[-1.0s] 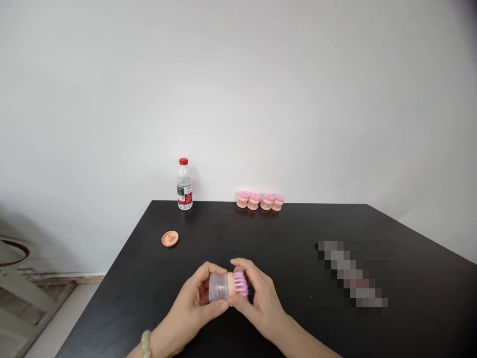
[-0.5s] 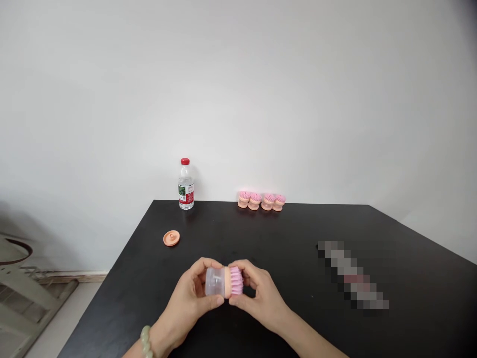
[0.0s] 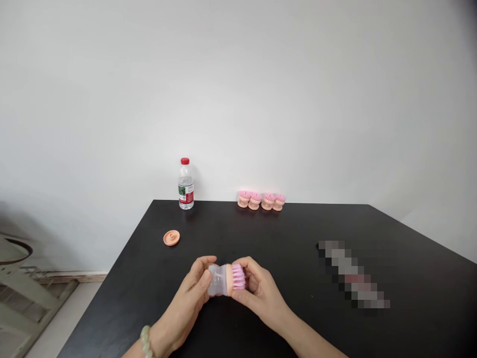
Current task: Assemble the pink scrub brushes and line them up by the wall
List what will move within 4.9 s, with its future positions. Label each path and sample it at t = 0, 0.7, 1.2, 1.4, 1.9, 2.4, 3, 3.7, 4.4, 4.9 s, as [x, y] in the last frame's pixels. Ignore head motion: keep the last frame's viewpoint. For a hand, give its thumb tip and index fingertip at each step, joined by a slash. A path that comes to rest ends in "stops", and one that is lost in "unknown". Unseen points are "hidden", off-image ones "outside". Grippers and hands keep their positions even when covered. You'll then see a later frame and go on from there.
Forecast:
pink scrub brush with clear body: [227, 279] [229, 277] [229, 280] [230, 279] [221, 292] [216, 278] [205, 292] [208, 274] [213, 284] [214, 285]
peach oval cap: [171, 238] [171, 238] [171, 238] [171, 238] [171, 238] [171, 238] [193, 248] [235, 268] [236, 286] [237, 288]
left hand: [209, 265]/[219, 263] [223, 285]/[220, 268] [224, 294]/[222, 280] [219, 292]/[230, 279] [230, 314]/[225, 287] [225, 307]/[212, 255] [215, 348]/[207, 278] [212, 287]/[211, 264] [216, 307]/[216, 278] [221, 308]/[218, 279]
right hand: [228, 291]/[234, 277] [230, 286]/[236, 277] [230, 275]/[235, 279] [229, 269]/[232, 280] [223, 299]/[227, 292] [227, 270]/[227, 258] [167, 249]/[158, 247] [238, 284]/[242, 272] [233, 316]/[235, 264] [234, 318]/[235, 269]

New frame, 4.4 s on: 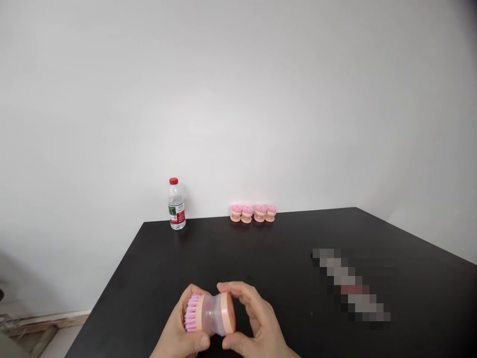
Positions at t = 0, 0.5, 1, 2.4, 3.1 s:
pink scrub brush with clear body: [203, 314] [203, 316] [203, 316] [209, 329] [205, 312]
peach oval cap: [228, 313] [228, 316] [226, 317] [233, 323] [225, 312]
left hand: [205, 341]/[207, 306] [209, 343]/[208, 307] [211, 342]/[206, 310] outside/[209, 320] [216, 338]/[202, 304]
right hand: [223, 351]/[224, 288] [223, 353]/[223, 295] [220, 353]/[221, 303] [223, 340]/[232, 323] [220, 314]/[215, 301]

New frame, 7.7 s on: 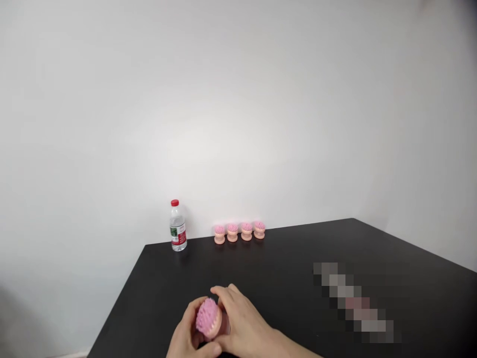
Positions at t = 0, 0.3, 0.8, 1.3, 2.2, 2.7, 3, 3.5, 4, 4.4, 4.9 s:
pink bristle brush head: [208, 318] [193, 328] [204, 338] [200, 332] [194, 325] [196, 321] [206, 327] [228, 324] [230, 331] [230, 341] [233, 348]
clear plastic brush body: [223, 324] [210, 324] [220, 328] [216, 331] [211, 320] [212, 322] [223, 336] [213, 343] [214, 346] [213, 349] [214, 352]
peach oval cap: hidden [220, 322] [229, 322] [227, 330] [250, 288] stops
right hand: [215, 348]/[210, 293] [214, 356]/[210, 304] [221, 341]/[220, 327] outside/[221, 301] [252, 297]/[255, 287] [246, 301]/[243, 284] outside/[219, 309] [225, 344]/[222, 308] outside/[219, 323] outside/[218, 324] outside/[219, 345]

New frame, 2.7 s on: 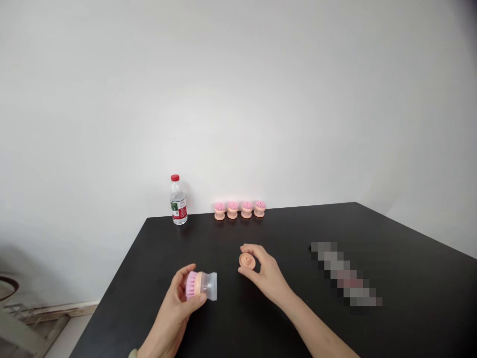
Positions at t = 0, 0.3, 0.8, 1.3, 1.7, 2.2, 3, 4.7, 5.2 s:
pink bristle brush head: [194, 285] [203, 290] [224, 289] [226, 295] [226, 303] [229, 309] [269, 255] [265, 240] [265, 240]
clear plastic brush body: [209, 286] [219, 298] [210, 303] [211, 304] [209, 307] [210, 309] [233, 281] [238, 242] [238, 242]
peach oval cap: [247, 262] [252, 246] stops
pink bristle brush head: [259, 206] [259, 206] [259, 206] [259, 206] [259, 206] [259, 206] [259, 206] [258, 204] [231, 249]
clear plastic brush body: [259, 212] [259, 212] [259, 212] [259, 212] [259, 212] [259, 212] [259, 212] [258, 210] [223, 262]
peach oval cap: [259, 215] [259, 215] [259, 215] [259, 215] [259, 215] [259, 215] [259, 215] [257, 213] [220, 269]
left hand: [207, 288]/[196, 266] [214, 301]/[199, 267] [223, 317]/[213, 286] [217, 310]/[215, 302] [218, 317]/[211, 303] [221, 324]/[212, 307] [231, 296]/[236, 276] unknown
right hand: [242, 270]/[240, 255] [217, 320]/[216, 276] [221, 305]/[219, 275] [217, 318]/[216, 288] [219, 331]/[215, 289] [224, 318]/[215, 305] [272, 265]/[263, 253] [255, 202]/[258, 199] [225, 256]/[228, 242]

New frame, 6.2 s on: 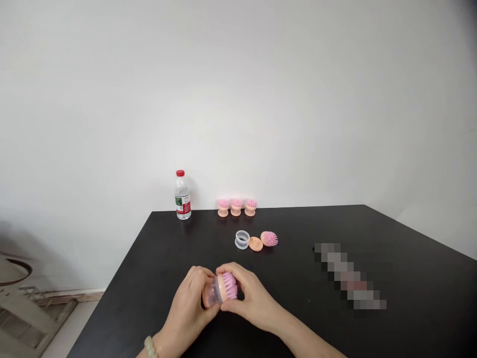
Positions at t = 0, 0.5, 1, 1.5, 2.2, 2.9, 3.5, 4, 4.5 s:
pink bristle brush head: [228, 286] [227, 297] [231, 260] [206, 237] stops
clear plastic brush body: [214, 291] [213, 303] [192, 304] [186, 270] [188, 267] [196, 271] [197, 272] [188, 269] [181, 256]
peach oval cap: [207, 295] [204, 304] [178, 317] [192, 280] [198, 269] [207, 272] [207, 275] [207, 281] [219, 255]
left hand: [217, 297]/[213, 290] [221, 316]/[211, 300] [186, 303]/[200, 301] [200, 280]/[194, 262] [199, 268]/[191, 257] [207, 274]/[198, 261] [207, 273]/[198, 268] [192, 256]/[186, 271] [185, 260]/[183, 246]
right hand: [220, 310]/[216, 273] [220, 329]/[216, 290] [223, 275]/[223, 255] [207, 245]/[205, 233] [204, 279]/[202, 260] [201, 291]/[204, 272] [202, 295]/[205, 264] [209, 293]/[207, 277] [220, 263]/[219, 253]

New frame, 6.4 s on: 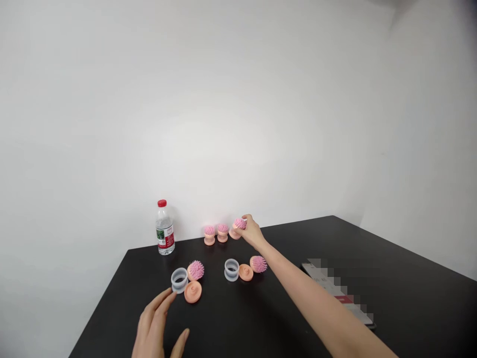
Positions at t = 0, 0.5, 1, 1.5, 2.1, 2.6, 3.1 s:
pink bristle brush head: [240, 225] [213, 321] [216, 338] [214, 339] [216, 344] [236, 329] [274, 295]
clear brush body with peach cap: [235, 233] [196, 342] [202, 352] [197, 352] outside outside outside
left hand: [182, 319]/[180, 292] [200, 329]/[201, 325] [202, 347]/[200, 339] [196, 349]/[200, 344] outside outside outside
right hand: [234, 229]/[238, 220] [207, 343]/[206, 295] outside/[202, 334] outside/[202, 318] outside/[203, 337] outside/[227, 312] [265, 297]/[264, 281]

